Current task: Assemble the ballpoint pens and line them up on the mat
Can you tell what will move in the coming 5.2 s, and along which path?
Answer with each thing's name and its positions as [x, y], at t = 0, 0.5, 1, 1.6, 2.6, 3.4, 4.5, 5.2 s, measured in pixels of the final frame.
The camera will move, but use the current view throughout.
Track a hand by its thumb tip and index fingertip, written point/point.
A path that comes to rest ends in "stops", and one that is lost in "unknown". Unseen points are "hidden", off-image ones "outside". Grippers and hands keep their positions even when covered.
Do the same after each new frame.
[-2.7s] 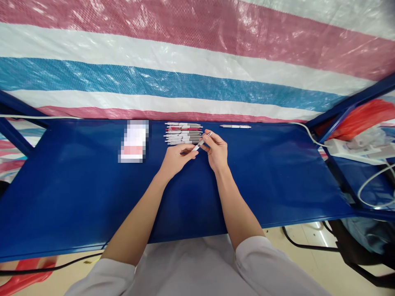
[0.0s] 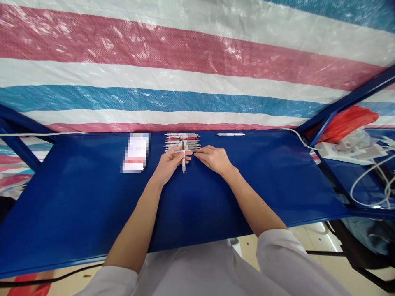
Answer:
thin dark ink refill: [183, 145] [183, 145] [184, 145] [188, 149] [193, 154] [207, 153] [199, 161] [200, 161]
left hand: [186, 153]/[187, 148] [186, 153]/[187, 148] [187, 153]/[188, 147] [189, 157]/[189, 152] [192, 161]/[191, 158] [191, 156]/[189, 152] [184, 155]/[183, 151] [190, 162]/[187, 158]
right hand: [199, 156]/[193, 158] [198, 153]/[194, 155] [198, 152]/[192, 154] [204, 146]/[200, 144] [196, 154]/[196, 149] [215, 143]/[215, 139] [202, 150]/[202, 146] [204, 149]/[203, 145]

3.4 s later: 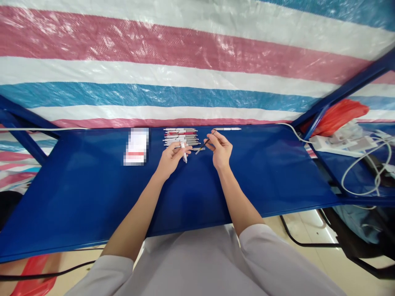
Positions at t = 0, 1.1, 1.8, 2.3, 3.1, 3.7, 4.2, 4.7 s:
thin dark ink refill: [203, 146] [196, 153] [197, 153] [194, 153] [193, 150] [198, 150] stops
left hand: [188, 148]/[187, 145] [181, 147]/[181, 144] [187, 154]/[185, 150] [190, 156]/[189, 157] [180, 147]/[177, 143] [183, 149]/[180, 144] [182, 149]/[180, 144] [178, 146]/[178, 142]
right hand: [210, 135]/[211, 132] [199, 142]/[199, 139] [200, 142]/[200, 138] [197, 143]/[198, 141] [199, 142]/[198, 138] [201, 147]/[194, 144] [200, 144]/[198, 140] [204, 139]/[203, 136]

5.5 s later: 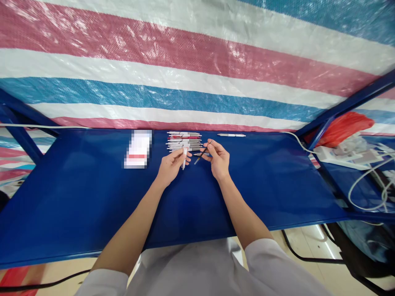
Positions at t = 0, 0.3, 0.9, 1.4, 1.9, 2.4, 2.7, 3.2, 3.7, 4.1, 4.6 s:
white pen barrel: [185, 158] [187, 161] [191, 163] [193, 162] [192, 160] [189, 162] [187, 162] [185, 160] stops
thin dark ink refill: [202, 154] [204, 146] [201, 147] [199, 152] [198, 152] [194, 150] [194, 148] [190, 144] [190, 144] [191, 145] [193, 143]
left hand: [188, 154]/[190, 150] [192, 157]/[194, 155] [196, 160]/[198, 158] [196, 161]/[197, 157] [196, 160]/[197, 156] [194, 159]/[195, 155] [192, 158]/[194, 155] [190, 155]/[191, 154] [190, 155]/[190, 152] stops
right hand: [209, 145]/[208, 141] [213, 138]/[213, 133] [206, 141]/[203, 137] [202, 146]/[202, 143] [200, 146]/[200, 144] [197, 147]/[195, 144] [199, 144]/[197, 141] [204, 157]/[198, 153] [203, 156]/[197, 157] [201, 157]/[197, 160] [202, 158]/[195, 154]

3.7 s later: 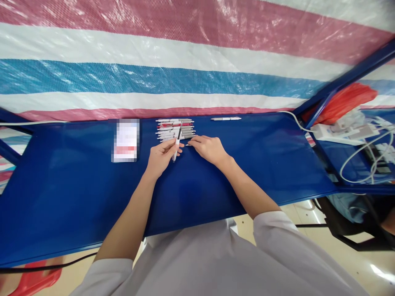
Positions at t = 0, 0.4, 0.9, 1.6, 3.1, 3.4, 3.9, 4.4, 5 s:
white pen barrel: [176, 150] [177, 150] [177, 149] [175, 149] [179, 148] [179, 148] [180, 147] [184, 145] [189, 143]
grey pen grip section: [189, 145] [189, 145] [191, 144] [199, 127] [204, 118] [205, 119] [199, 122] [191, 129] [199, 132]
thin dark ink refill: [180, 132] [181, 133] [182, 131] [183, 136] [187, 138] [187, 139] [187, 138] [188, 138] hidden
left hand: [180, 145]/[181, 141] [180, 146]/[182, 142] [182, 144]/[184, 140] [181, 146]/[183, 143] [183, 149]/[186, 147] [184, 148]/[186, 146] [184, 149]/[186, 145] [187, 146]/[189, 145] [193, 144]/[194, 137]
right hand: [195, 144]/[189, 145] [193, 146]/[189, 148] [195, 147]/[186, 143] [198, 126]/[203, 124] [203, 118]/[209, 116] [204, 118]/[210, 115] [199, 120]/[205, 118] [191, 129]/[196, 125] [198, 129]/[204, 128]

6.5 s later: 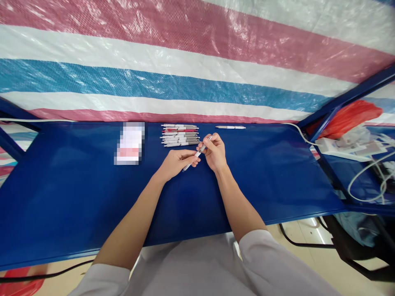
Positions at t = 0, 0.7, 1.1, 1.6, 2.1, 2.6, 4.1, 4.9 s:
white pen barrel: [192, 160] [193, 154] [192, 153] [190, 161] [193, 152] [193, 163] [193, 154] [193, 152]
left hand: [199, 157]/[200, 155] [197, 154]/[198, 151] [194, 154]/[195, 149] [197, 155]/[198, 154] [197, 155]/[196, 150] [199, 158]/[202, 160] [198, 156]/[198, 156] [194, 154]/[196, 150]
right hand: [204, 139]/[211, 142] [205, 136]/[205, 135] [203, 138]/[208, 142] [204, 138]/[203, 135] [204, 137]/[208, 139] [203, 141]/[206, 143] [203, 140]/[206, 139] [203, 140]/[208, 142]

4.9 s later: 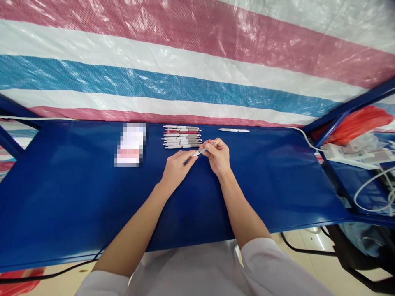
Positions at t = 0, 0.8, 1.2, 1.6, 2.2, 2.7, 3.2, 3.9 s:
white pen barrel: [194, 155] [198, 162] [196, 155] [194, 165] [196, 156] [194, 166] [196, 155] [195, 168]
left hand: [196, 157]/[198, 152] [202, 162]/[203, 163] [199, 158]/[200, 155] [201, 161]/[204, 163] [201, 160]/[201, 157] [199, 161]/[202, 164] [198, 157]/[199, 154] [201, 163]/[203, 168]

